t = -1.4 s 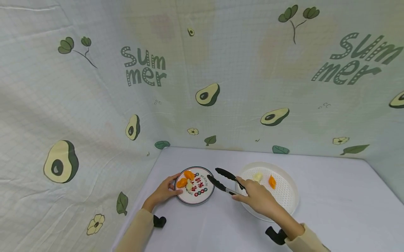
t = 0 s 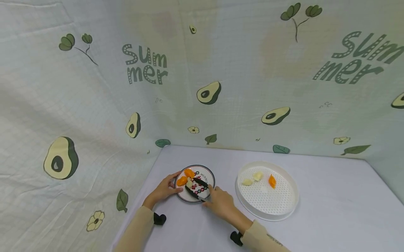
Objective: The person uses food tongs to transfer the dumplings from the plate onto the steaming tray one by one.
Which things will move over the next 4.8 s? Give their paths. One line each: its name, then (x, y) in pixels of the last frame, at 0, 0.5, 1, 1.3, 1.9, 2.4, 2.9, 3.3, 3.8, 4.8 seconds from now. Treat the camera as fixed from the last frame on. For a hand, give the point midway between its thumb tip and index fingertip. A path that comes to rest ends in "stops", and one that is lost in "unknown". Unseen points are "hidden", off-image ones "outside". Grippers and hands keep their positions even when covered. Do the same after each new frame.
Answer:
black-tipped metal food tongs: (201, 191) (201, 192) (202, 191) (203, 191) (207, 191) (226, 194) (249, 193) (269, 193) (278, 196) (278, 189)
pale white dumpling: (189, 184) (190, 184) (191, 183) (192, 181) (193, 182) (209, 183) (232, 180) (253, 179) (265, 184) (265, 184)
right hand: (206, 197) (205, 198) (206, 198) (208, 195) (213, 197) (230, 199) (254, 199) (276, 199) (287, 202) (287, 196)

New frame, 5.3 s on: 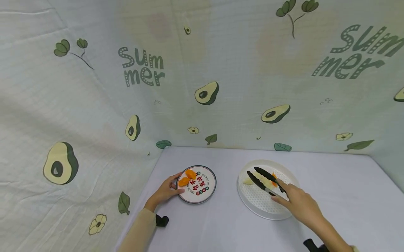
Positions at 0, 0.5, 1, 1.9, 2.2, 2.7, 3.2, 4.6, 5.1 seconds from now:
black-tipped metal food tongs: (268, 183) (245, 180) (219, 178) (201, 180) (202, 180) (200, 180) (200, 180) (212, 178) (227, 179)
orange dumpling: (191, 174) (191, 174) (191, 174) (191, 174) (191, 174) (191, 173) (192, 173) (199, 169) (213, 168)
right hand: (278, 191) (252, 186) (227, 183) (209, 186) (208, 187) (206, 186) (206, 186) (218, 185) (235, 185)

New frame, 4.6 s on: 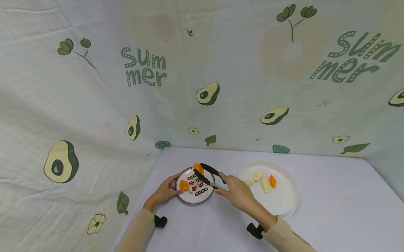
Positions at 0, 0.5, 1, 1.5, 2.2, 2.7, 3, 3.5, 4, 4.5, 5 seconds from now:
black-tipped metal food tongs: (211, 178) (226, 178) (248, 183) (268, 193) (274, 201) (275, 200) (272, 198) (255, 191) (225, 187) (206, 188) (203, 188)
orange dumpling: (199, 169) (212, 168) (232, 171) (251, 180) (257, 191) stops
right hand: (218, 184) (234, 184) (256, 191) (278, 201) (283, 208) (284, 208) (282, 206) (262, 199) (233, 193) (214, 194) (209, 193)

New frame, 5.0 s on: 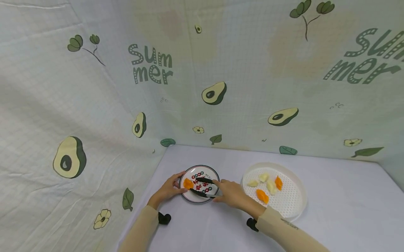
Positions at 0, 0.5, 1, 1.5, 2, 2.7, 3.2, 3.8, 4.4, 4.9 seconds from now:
black-tipped metal food tongs: (208, 188) (205, 188) (204, 187) (203, 186) (203, 187) (204, 187) (207, 188) (214, 191) (237, 196) (264, 199)
orange dumpling: (189, 184) (189, 184) (189, 181) (189, 180) (189, 180) (190, 180) (192, 180) (198, 180) (217, 183) (241, 183)
right hand: (214, 193) (211, 193) (209, 192) (208, 192) (208, 192) (210, 193) (213, 193) (221, 197) (246, 204) (273, 208)

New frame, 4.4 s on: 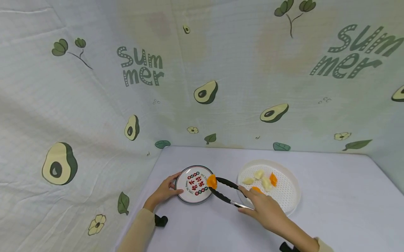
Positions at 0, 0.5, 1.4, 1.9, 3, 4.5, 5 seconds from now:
black-tipped metal food tongs: (231, 194) (258, 196) (292, 203) (295, 201) (292, 203) (318, 185) (327, 186)
orange dumpling: (211, 182) (236, 181) (269, 187) (272, 188) (269, 193) stops
right hand: (240, 201) (266, 204) (306, 214) (308, 209) (303, 211) (333, 192) (340, 193)

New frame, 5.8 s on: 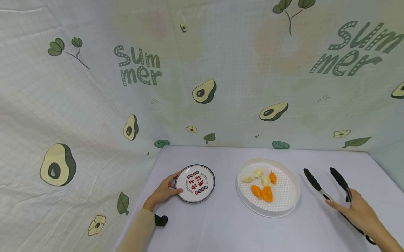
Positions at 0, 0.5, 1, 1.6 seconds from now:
right hand: (347, 196) (344, 199) (344, 201) (344, 204)

